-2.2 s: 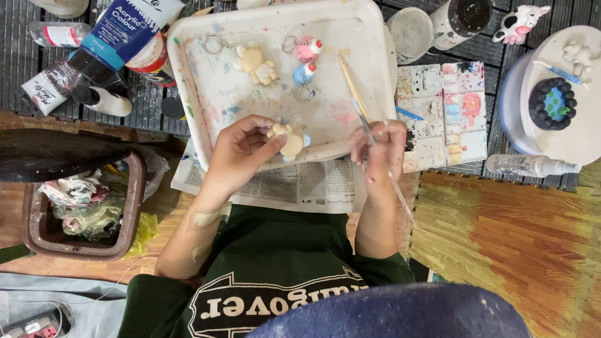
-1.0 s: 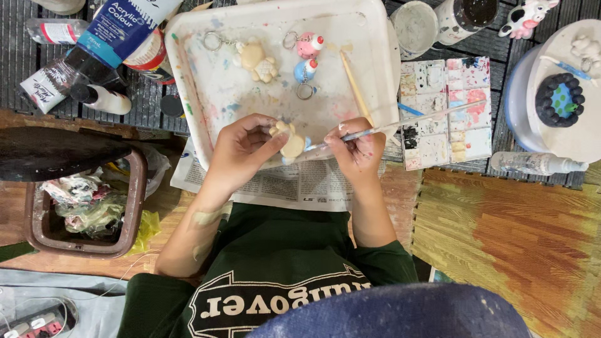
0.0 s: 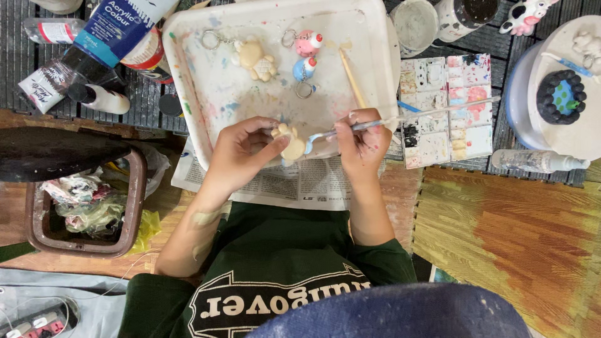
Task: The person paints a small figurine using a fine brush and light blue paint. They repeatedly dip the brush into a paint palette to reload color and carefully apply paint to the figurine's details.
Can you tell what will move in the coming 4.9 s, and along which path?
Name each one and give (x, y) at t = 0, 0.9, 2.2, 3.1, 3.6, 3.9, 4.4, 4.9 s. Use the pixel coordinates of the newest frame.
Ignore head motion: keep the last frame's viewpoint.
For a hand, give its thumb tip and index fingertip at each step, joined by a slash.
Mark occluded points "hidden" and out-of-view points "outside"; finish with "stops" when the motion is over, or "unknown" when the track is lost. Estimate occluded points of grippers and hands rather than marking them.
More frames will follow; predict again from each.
long fine paintbrush: (400, 118) (395, 116) (395, 173) (399, 139) (397, 132) (398, 130) (401, 127) (394, 122)
right hand: (340, 124)/(350, 123) (346, 121)/(355, 121) (335, 151)/(341, 148) (337, 141)/(344, 139) (335, 137)/(340, 138) (335, 136)/(340, 136) (344, 129)/(347, 131) (336, 131)/(339, 135)

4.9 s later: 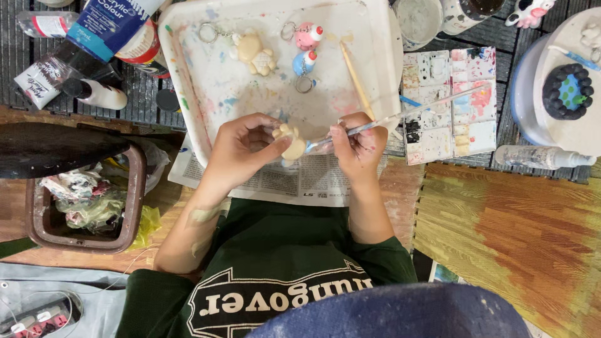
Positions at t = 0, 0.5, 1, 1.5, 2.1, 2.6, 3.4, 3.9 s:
cream figurine with blue ears: (291, 146) (291, 145) (289, 143) (290, 134) (285, 129) stops
long fine paintbrush: (394, 116) (402, 114) (400, 114) (459, 166) (515, 184) (521, 118) (513, 142) (517, 143)
left hand: (287, 144)/(283, 131) (285, 144)/(282, 132) (283, 141)/(281, 128) (275, 138)/(276, 121) (274, 131)/(276, 114) (274, 124)/(277, 107) stops
right hand: (335, 126)/(338, 130) (345, 124)/(346, 129) (346, 120)/(346, 124) (445, 150)/(439, 152) (504, 159)/(501, 159) (500, 104)/(503, 107) (492, 122)/(499, 123) (494, 123)/(496, 122)

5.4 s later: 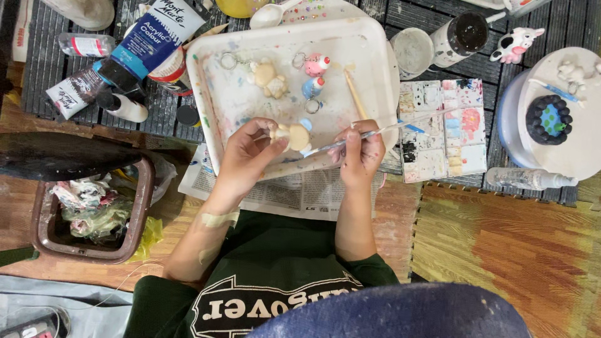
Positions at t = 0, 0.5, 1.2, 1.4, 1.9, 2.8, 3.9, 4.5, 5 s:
long fine paintbrush: (387, 129) (401, 123) (390, 136) (388, 141) (388, 143) (387, 147) (383, 142) (386, 140) (392, 150)
right hand: (354, 131)/(353, 131) (369, 126)/(364, 127) (361, 133)/(360, 133) (358, 139)/(355, 139) (349, 142)/(349, 143) (354, 144)/(353, 146) (354, 135)/(353, 140) (357, 131)/(356, 136) (372, 140)/(365, 140)

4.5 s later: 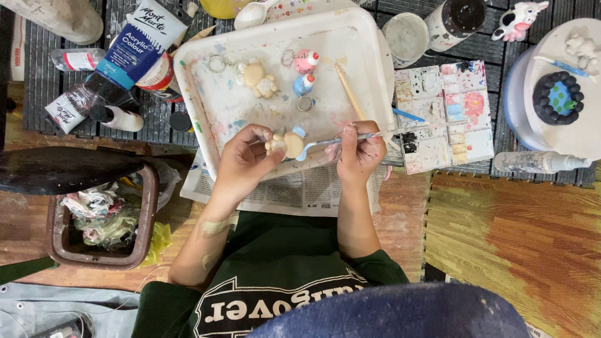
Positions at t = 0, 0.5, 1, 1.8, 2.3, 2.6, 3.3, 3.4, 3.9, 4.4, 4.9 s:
long fine paintbrush: (380, 134) (386, 144) (384, 152) (384, 154) (383, 150) (380, 154) (380, 157) (381, 157) (384, 153) (390, 146) (386, 150)
right hand: (349, 126)/(349, 132) (365, 135)/(358, 136) (356, 144)/(351, 141) (353, 147)/(346, 143) (352, 146)/(355, 143) (336, 148)/(344, 144) (329, 145)/(342, 143) (330, 145)/(342, 142) (345, 140)/(351, 140) (357, 137)/(357, 136) (357, 143)/(354, 140)

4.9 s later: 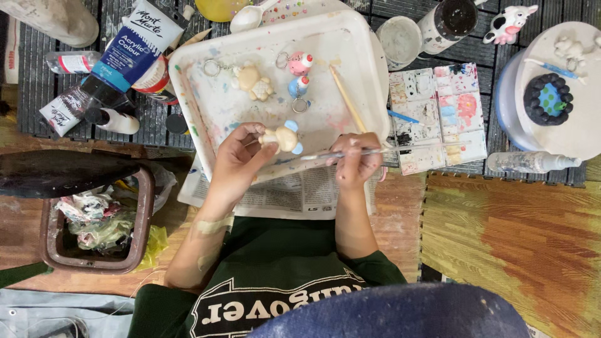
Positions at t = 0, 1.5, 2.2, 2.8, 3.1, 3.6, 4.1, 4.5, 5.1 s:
cream figurine with blue ears: (282, 139) (259, 149) (253, 137) (248, 135) (250, 133) (248, 134) (266, 135) (264, 131) (272, 131)
long fine paintbrush: (383, 150) (518, 130) (505, 121) (512, 133) (514, 149) (507, 152) (483, 174) (379, 137) (365, 121)
left hand: (273, 149)/(268, 133) (250, 149)/(265, 137) (242, 138)/(256, 128) (240, 138)/(254, 127) (240, 135)/(255, 124) (238, 136)/(253, 124) (259, 146)/(254, 129) (255, 142)/(250, 126) (262, 143)/(256, 127)
right hand: (354, 143)/(351, 141) (495, 118)/(495, 123) (487, 110)/(486, 113) (491, 121)/(489, 124) (492, 131)/(493, 130) (484, 138)/(490, 137) (462, 156)/(459, 153) (340, 135)/(340, 130) (327, 126)/(329, 125)

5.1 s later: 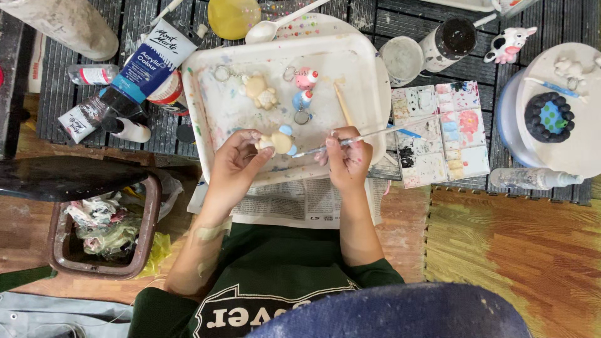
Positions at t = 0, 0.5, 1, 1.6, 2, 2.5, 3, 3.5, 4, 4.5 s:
long fine paintbrush: (367, 135) (372, 135) (375, 140) (376, 137) (375, 136) (376, 146) (374, 148) (371, 154) (373, 156) (379, 148)
right hand: (331, 139)/(333, 138) (335, 136)/(335, 136) (342, 136)/(342, 139) (346, 133)/(345, 135) (344, 134)/(344, 134) (344, 140)/(345, 135) (341, 144)/(338, 143) (342, 146)/(341, 141) (340, 149)/(335, 147) (352, 136)/(356, 133)

